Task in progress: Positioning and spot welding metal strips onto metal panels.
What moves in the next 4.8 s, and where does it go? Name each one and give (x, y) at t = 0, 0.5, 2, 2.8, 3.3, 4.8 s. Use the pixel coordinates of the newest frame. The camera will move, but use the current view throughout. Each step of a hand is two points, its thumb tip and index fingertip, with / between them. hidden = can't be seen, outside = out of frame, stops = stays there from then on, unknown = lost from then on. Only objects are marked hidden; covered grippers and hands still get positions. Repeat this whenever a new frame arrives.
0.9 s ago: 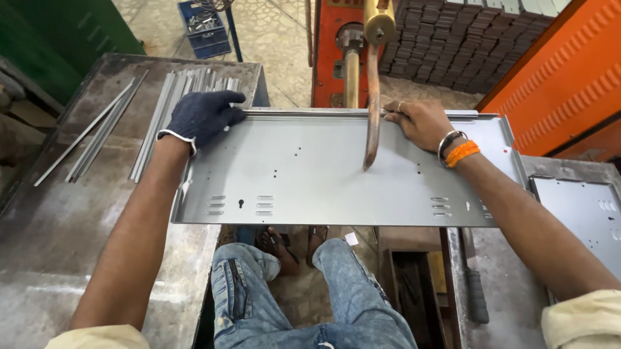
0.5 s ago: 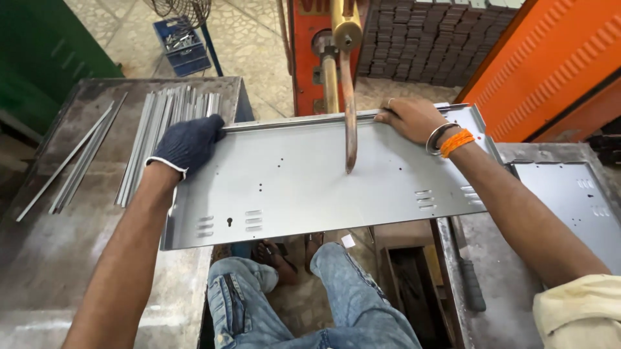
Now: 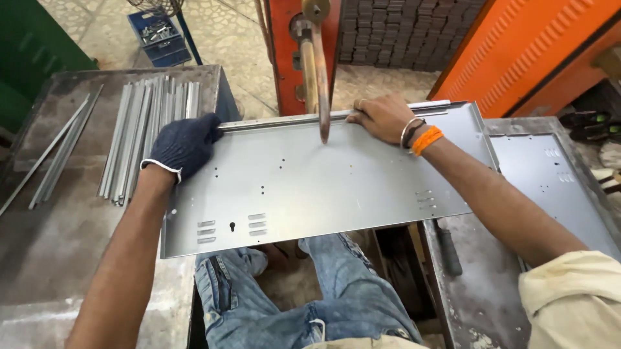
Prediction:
grey metal panel with vents: (325, 179) (338, 203) (406, 196) (437, 189) (315, 212) (262, 221)
long thin metal strip: (330, 117) (337, 139) (396, 135) (418, 129) (305, 146) (239, 156)
left hand: (209, 137)/(212, 129) (219, 157)/(222, 149) (291, 149)/(289, 143) (308, 122)/(303, 104) (210, 166)/(193, 161) (308, 152)/(292, 154)
right hand: (350, 118)/(365, 116) (357, 140)/(375, 139) (409, 140)/(441, 141) (430, 138)/(462, 139) (378, 137)/(390, 134) (352, 145)/(360, 142)

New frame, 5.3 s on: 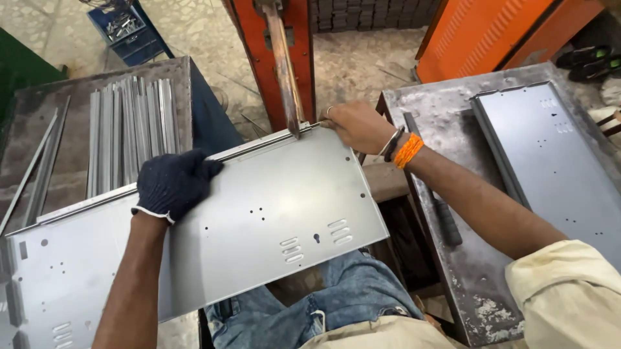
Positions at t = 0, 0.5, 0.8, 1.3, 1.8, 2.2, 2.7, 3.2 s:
grey metal panel with vents: (194, 240) (202, 249) (258, 288) (270, 316) (270, 317) (266, 312) (245, 308) outside
long thin metal strip: (180, 172) (186, 176) (252, 219) (273, 246) (282, 249) (380, 228) (365, 251) (299, 266)
left hand: (221, 168)/(206, 170) (222, 176)/(205, 181) (269, 222)/(250, 228) (302, 264)/(283, 246) (303, 264)/(281, 249) (280, 258)/(270, 248) (231, 265)/(228, 263) outside
right hand: (333, 125)/(332, 124) (327, 128)/(328, 127) (355, 183)/(353, 171) (353, 239)/(346, 210) (333, 246)/(338, 223) (467, 237)/(488, 233) (392, 265)/(403, 259) (322, 273)/(333, 265)

